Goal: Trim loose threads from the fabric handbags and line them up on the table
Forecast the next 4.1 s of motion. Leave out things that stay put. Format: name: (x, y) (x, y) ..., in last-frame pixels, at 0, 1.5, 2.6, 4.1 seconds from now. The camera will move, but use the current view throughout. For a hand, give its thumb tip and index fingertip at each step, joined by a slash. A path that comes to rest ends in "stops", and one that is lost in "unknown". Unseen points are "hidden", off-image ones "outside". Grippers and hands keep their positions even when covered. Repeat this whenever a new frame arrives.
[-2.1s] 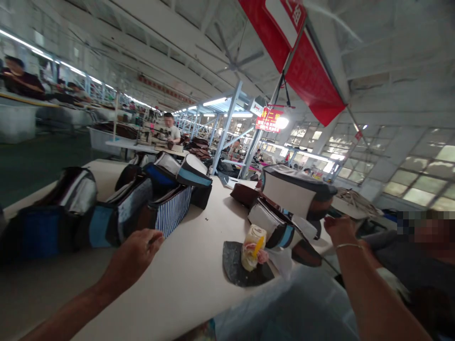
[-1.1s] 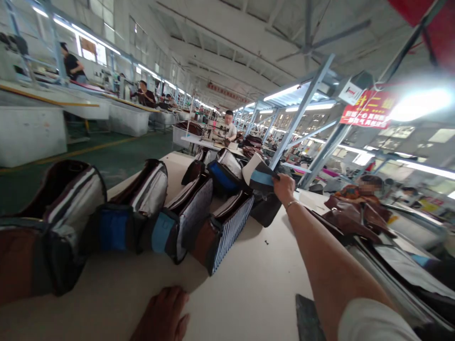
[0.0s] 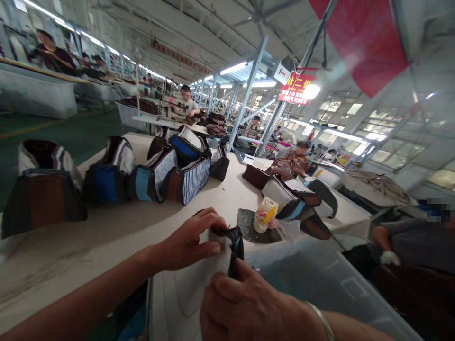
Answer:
dark handbag with light blue and brown bands and white lining: (196, 289) (210, 286) (212, 283) (222, 282)
left hand: (222, 249)/(224, 234) (224, 250)/(219, 251) (222, 245)/(219, 250) (235, 247)/(215, 251)
right hand: (205, 313)/(211, 318) (229, 248)/(231, 246) (232, 242)/(233, 243) (239, 241)/(245, 249)

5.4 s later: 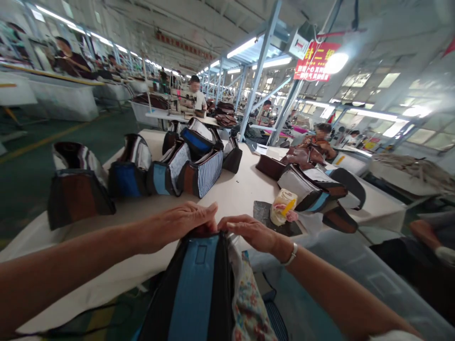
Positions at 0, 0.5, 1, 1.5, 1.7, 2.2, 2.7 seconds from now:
dark handbag with light blue and brown bands and white lining: (199, 289) (204, 282) (212, 283) (216, 277) stops
left hand: (222, 212)/(211, 242) (223, 246)/(217, 249) (229, 247)/(221, 249) (230, 243)/(224, 245) (231, 240)/(224, 242) (229, 242)/(224, 243) (232, 240)/(223, 242)
right hand: (229, 227)/(222, 238) (225, 250)/(234, 246) (234, 238)/(240, 250) (233, 238)/(236, 244) (233, 239)/(235, 243) (234, 240)/(236, 245) (236, 240)/(237, 243)

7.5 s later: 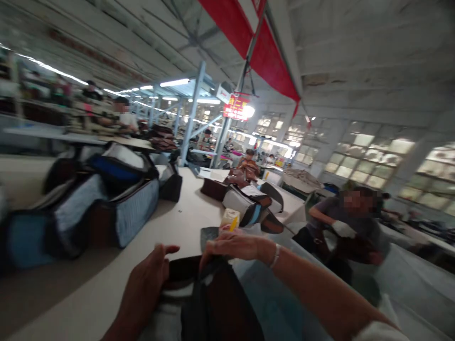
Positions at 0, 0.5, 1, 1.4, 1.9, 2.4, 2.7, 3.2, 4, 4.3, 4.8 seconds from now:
dark handbag with light blue and brown bands and white lining: (206, 301) outside outside outside outside outside outside outside outside outside outside
right hand: (198, 264)/(201, 280) (189, 316)/(192, 304) (192, 307)/(194, 305) (194, 304)/(196, 304) (194, 296)/(193, 297) (196, 295)/(192, 294) (199, 302)/(188, 308) (206, 324)/(197, 319) (197, 322)/(192, 310) (177, 334)/(178, 319) (162, 332)/(167, 325)

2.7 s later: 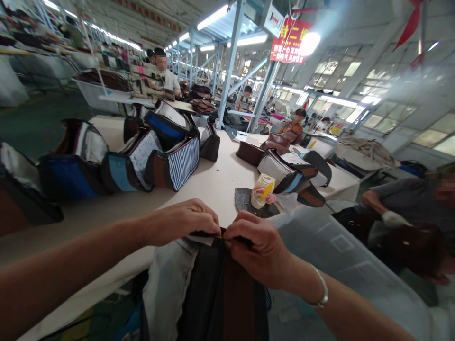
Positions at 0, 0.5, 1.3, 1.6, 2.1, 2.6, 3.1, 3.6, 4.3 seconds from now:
dark handbag with light blue and brown bands and white lining: (210, 289) (209, 304) (194, 313) (180, 317) (166, 323) (176, 315) (174, 319) (182, 313) (184, 309)
left hand: (220, 233)/(216, 247) (231, 258)/(214, 265) (183, 256)/(180, 263) (170, 264)/(189, 262) (195, 270)/(188, 274) (196, 265)/(192, 271) (203, 264)/(189, 273) (207, 260)/(193, 270) (208, 260)/(195, 269)
right hand: (234, 244)/(224, 247) (241, 266)/(232, 260) (232, 264)/(228, 251) (214, 267)/(215, 253) (201, 260)/(205, 255) (208, 270)/(209, 254) (206, 260)/(210, 257) (213, 262)/(212, 256) (212, 269)/(213, 253)

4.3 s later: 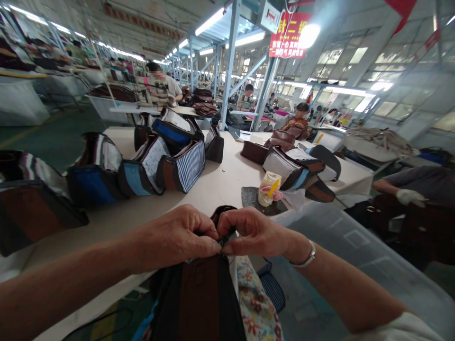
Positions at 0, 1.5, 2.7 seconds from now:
left hand: (218, 250)/(207, 259) (205, 248)/(202, 259) (212, 257)/(189, 269)
right hand: (223, 258)/(223, 244) (219, 251)/(220, 242) (226, 246)/(229, 254)

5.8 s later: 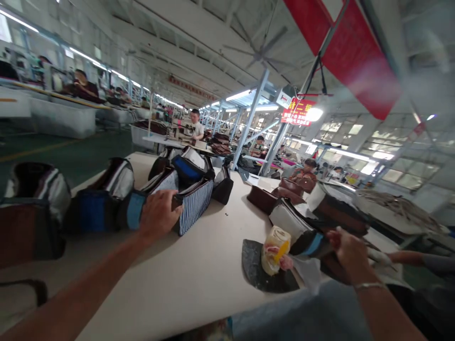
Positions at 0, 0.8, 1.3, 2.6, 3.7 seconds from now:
handbag with blue and white striped lining: (191, 204) (204, 215) stops
black handbag with pale lining: (223, 186) (223, 186) (243, 195) outside outside
left hand: (180, 203)/(176, 193) (187, 253)/(193, 245) (188, 251)/(191, 246) outside/(219, 337) outside

